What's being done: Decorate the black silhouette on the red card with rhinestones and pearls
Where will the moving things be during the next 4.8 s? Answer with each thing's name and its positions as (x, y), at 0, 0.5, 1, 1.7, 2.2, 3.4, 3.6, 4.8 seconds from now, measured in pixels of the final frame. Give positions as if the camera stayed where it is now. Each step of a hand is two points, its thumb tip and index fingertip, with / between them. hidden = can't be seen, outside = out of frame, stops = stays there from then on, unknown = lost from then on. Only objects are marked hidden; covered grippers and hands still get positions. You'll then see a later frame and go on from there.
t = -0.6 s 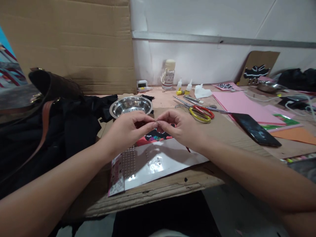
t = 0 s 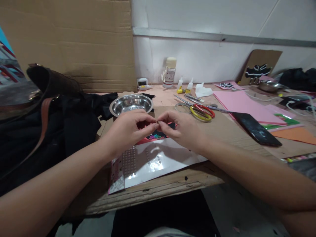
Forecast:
small silver rhinestone: (158, 122) (155, 118) (156, 119) (157, 121) hidden hidden hidden (160, 130)
left hand: (157, 125)/(157, 128) (154, 119)/(156, 124) (156, 121)/(158, 124) (157, 122)/(157, 128) (153, 137)/(151, 139) (151, 147)/(149, 148) (150, 147)/(148, 148) (153, 137)/(164, 131)
right hand: (158, 124)/(156, 125) (160, 116)/(155, 121) (156, 120)/(158, 117) (157, 121)/(156, 122) (163, 141)/(161, 142) (162, 150)/(160, 159) (163, 151)/(162, 158) (162, 131)/(157, 127)

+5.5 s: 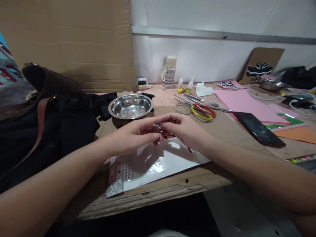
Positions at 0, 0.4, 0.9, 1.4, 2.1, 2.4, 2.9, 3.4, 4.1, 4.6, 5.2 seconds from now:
small silver rhinestone: (160, 124) (161, 124) (162, 123) (164, 118) (165, 121) (164, 123) (161, 125) (161, 126) (161, 127) (161, 125) (162, 124)
left hand: (162, 137)/(173, 117) (164, 139)/(173, 116) (163, 138)/(173, 112) (163, 137)/(172, 109) (168, 144)/(172, 113) (167, 139)/(174, 114) (161, 126)/(161, 127) (162, 127)/(161, 129) (161, 129)/(161, 131) (159, 127)/(164, 128) (160, 125)/(163, 125)
right hand: (158, 127)/(155, 124) (159, 125)/(158, 124) (159, 123)/(160, 122) (162, 117)/(161, 121) (163, 124)/(169, 110) (163, 122)/(169, 109) (161, 125)/(169, 116) (160, 128)/(166, 120) (159, 129)/(164, 122) (161, 126)/(164, 120) (162, 126)/(167, 119)

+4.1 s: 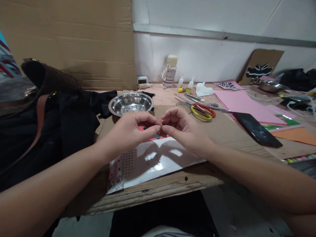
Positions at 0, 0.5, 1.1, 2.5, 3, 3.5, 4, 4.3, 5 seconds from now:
left hand: (162, 128)/(161, 130) (160, 126)/(164, 126) (161, 124)/(164, 124) (165, 124)/(161, 127) stops
right hand: (160, 128)/(165, 121) (162, 124)/(165, 119) (163, 124)/(168, 117) (162, 124)/(169, 115) (162, 125)/(170, 116) (161, 124)/(163, 123) (162, 124)/(161, 127) (161, 125)/(159, 125) (162, 125)/(161, 124)

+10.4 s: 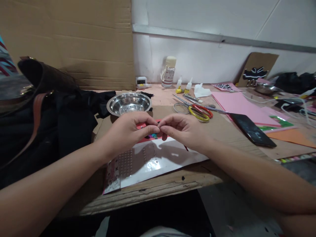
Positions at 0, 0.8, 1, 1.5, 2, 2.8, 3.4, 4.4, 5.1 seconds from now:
left hand: (158, 128)/(157, 132) (161, 129)/(160, 131) (162, 129)/(160, 132) (159, 129)/(158, 133) (160, 130)/(159, 133) (161, 130)/(161, 132) (160, 130)/(162, 135) (145, 116)/(144, 117) (145, 117)/(144, 118)
right hand: (159, 129)/(157, 129) (161, 130)/(158, 130) (162, 128)/(158, 130) (159, 130)/(158, 130) (161, 131)/(159, 132) (159, 128)/(159, 130) (160, 129)/(158, 132) (159, 120)/(154, 119) (157, 125)/(159, 125)

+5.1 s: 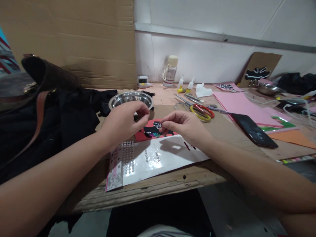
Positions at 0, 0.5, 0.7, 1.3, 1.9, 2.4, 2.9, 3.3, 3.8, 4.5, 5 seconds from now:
left hand: (147, 116)/(147, 117) (148, 116)/(147, 117) (148, 116)/(147, 117) (147, 116)/(147, 117) (147, 116)/(147, 117) (147, 116)/(147, 117) (148, 117)/(147, 118) (149, 117)/(147, 117) (136, 108)/(136, 108) (138, 112)/(138, 113) (140, 113)/(140, 114)
right hand: (160, 124)/(161, 124) (159, 124)/(165, 126) (160, 119)/(162, 126) (166, 121)/(165, 120) (161, 122)/(162, 123) (160, 123)/(163, 122) (165, 122)/(166, 122) (161, 123)/(162, 118) (171, 110)/(162, 110) (170, 114)/(172, 119) (172, 109)/(171, 114)

